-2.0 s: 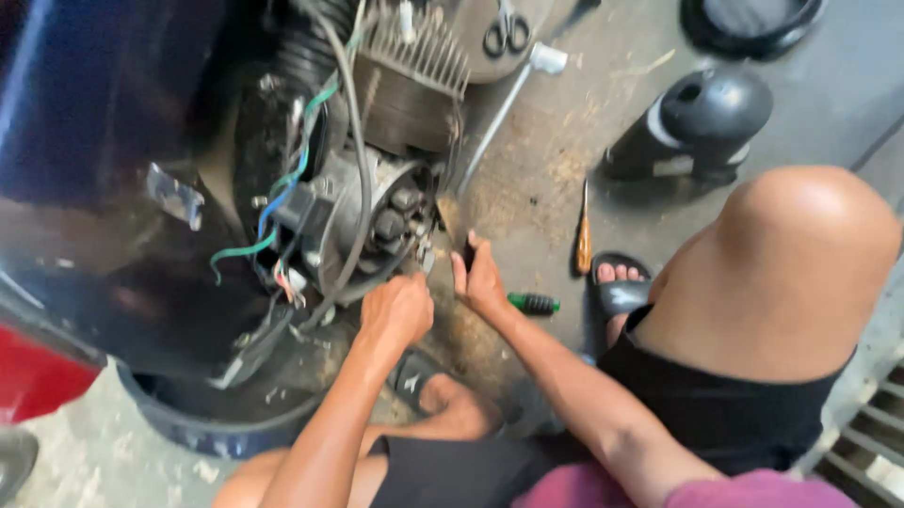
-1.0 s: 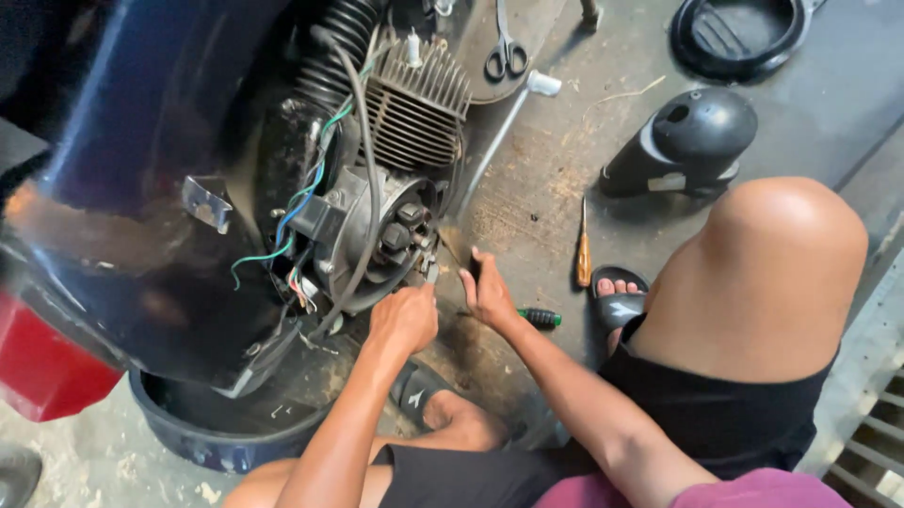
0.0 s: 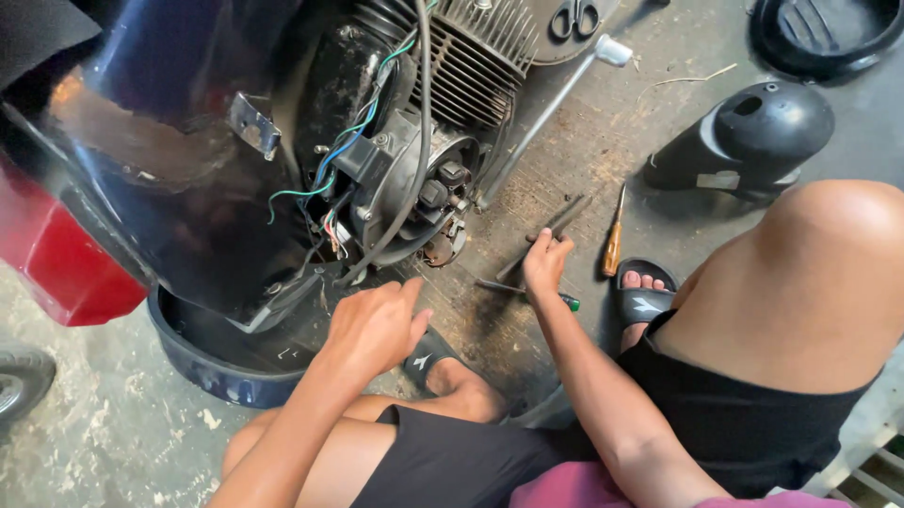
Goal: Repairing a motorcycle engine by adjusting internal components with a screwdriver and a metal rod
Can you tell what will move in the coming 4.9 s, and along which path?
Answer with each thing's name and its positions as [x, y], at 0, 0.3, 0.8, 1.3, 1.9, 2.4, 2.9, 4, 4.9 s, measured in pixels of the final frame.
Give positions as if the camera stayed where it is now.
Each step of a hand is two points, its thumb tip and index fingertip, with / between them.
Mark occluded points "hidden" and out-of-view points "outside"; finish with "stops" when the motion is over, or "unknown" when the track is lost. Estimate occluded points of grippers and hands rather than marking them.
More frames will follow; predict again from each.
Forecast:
wire brush with flat handle: [544, 237] [507, 237] [447, 270] [439, 268] [468, 247] [479, 247] [501, 222] [501, 223] [507, 228]
gray rubber hose: [425, 127] [430, 116] [429, 107] [428, 101] [425, 103] [422, 106] [418, 109] [418, 102] [418, 94]
left hand: [422, 316]/[415, 285] [382, 274]/[357, 289] [360, 251]/[331, 270] [357, 252]/[328, 269] [359, 252]/[329, 269] [358, 251]/[331, 267] [358, 254]/[332, 269] [362, 247]/[336, 263] [367, 245]/[343, 260]
right hand: [545, 228]/[558, 234] [503, 245]/[520, 226] [453, 290]/[449, 267] [447, 283]/[442, 268] [473, 268]/[473, 254] [475, 263]/[480, 250] [502, 234]/[503, 223] [496, 241]/[502, 222] [496, 231]/[524, 219]

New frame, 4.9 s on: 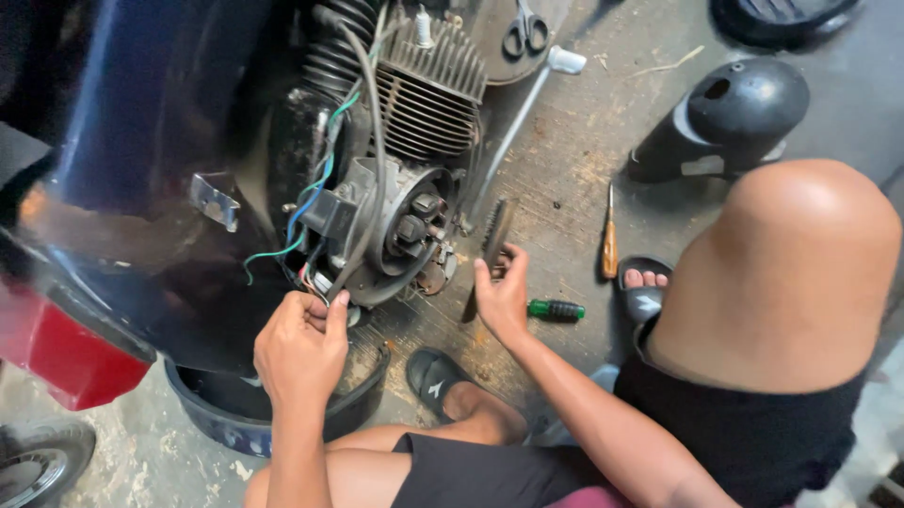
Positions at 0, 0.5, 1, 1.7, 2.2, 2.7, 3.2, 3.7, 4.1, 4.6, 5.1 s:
wire brush with flat handle: [487, 258] [501, 255] [486, 246] [455, 202] [498, 216] [519, 273] [533, 273] [540, 307] stops
green and black screwdriver: [537, 308] [537, 308] [537, 308] [537, 308] [537, 308] [537, 308] [537, 308] [481, 313] [464, 262] [319, 149] [336, 106]
gray rubber hose: [379, 148] [381, 158] [381, 158] [347, 169] [294, 184] [346, 202] [346, 190] [308, 204] [230, 209] [234, 201] [264, 192]
left hand: [346, 301]/[323, 319] [345, 304]/[321, 327] [334, 306]/[313, 327] [315, 303]/[293, 320] [283, 317]/[262, 315] [323, 321]/[307, 310] [317, 310]/[300, 303] [283, 325]/[269, 324] [222, 333]/[222, 322] [237, 319]/[222, 319] [264, 314]/[234, 306]
right hand: [478, 263]/[504, 246] [505, 250]/[527, 246] [490, 253]/[512, 238] [461, 218]/[470, 184] [508, 224]/[525, 203] [526, 276]/[538, 264] [519, 318]/[522, 308] [483, 301]/[496, 290] [500, 234]/[485, 206] [422, 174]/[366, 91] [440, 79]/outside

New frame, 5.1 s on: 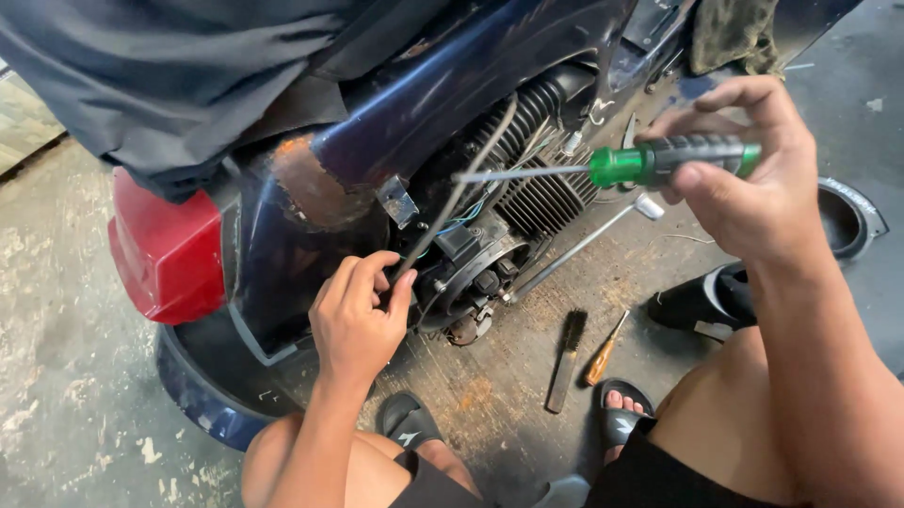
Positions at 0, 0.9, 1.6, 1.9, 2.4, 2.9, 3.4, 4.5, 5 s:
green and black screwdriver: [610, 168] [484, 155] [421, 164] [429, 167] [427, 171] [409, 149] [400, 125] [449, 142] [446, 146]
gray rubber hose: [460, 186] hidden hidden [488, 175] stops
left hand: [405, 277]/[393, 261] [418, 275]/[422, 259] [424, 264]/[417, 249] [389, 235]/[374, 210] [433, 131]/[434, 90] [413, 90]/[443, 121] [373, 86]/[399, 96] [460, 139]/[426, 77] [436, 161]/[411, 72]
right hand: [686, 183]/[712, 105] [478, 132]/[507, 29] [428, 165]/[399, 76] [429, 166]/[409, 116] [452, 198]/[437, 164] [451, 199]/[459, 199] [497, 139]/[486, 129] [477, 251]/[487, 254] [479, 253]/[486, 253]

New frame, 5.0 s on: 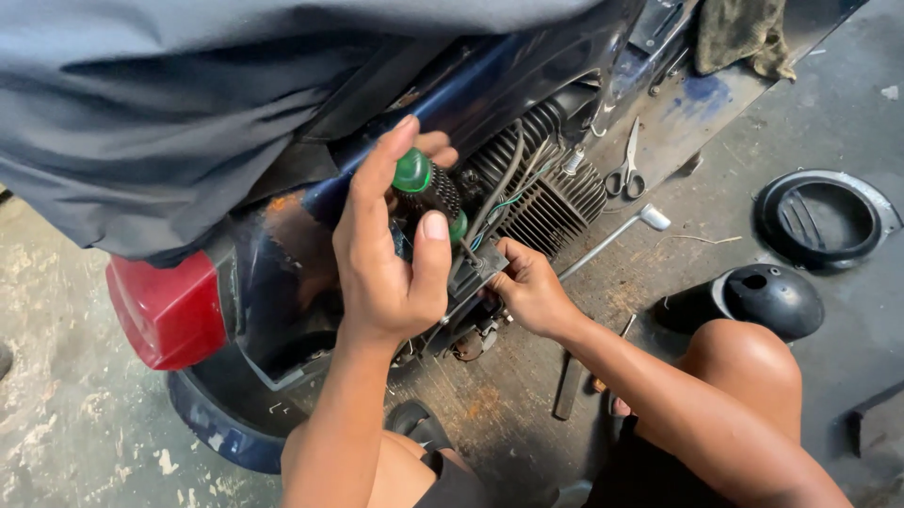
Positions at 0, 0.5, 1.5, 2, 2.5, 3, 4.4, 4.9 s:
green and black screwdriver: [448, 223] [452, 224] [457, 229] [455, 229] [453, 229] [457, 224] [439, 248] [439, 244]
left hand: [437, 218]/[410, 131] [455, 199]/[423, 132] [444, 231]/[402, 138] [439, 234]/[394, 136] [439, 230]/[391, 148] [450, 220]/[392, 142] [458, 252]/[408, 167] [450, 241]/[404, 168]

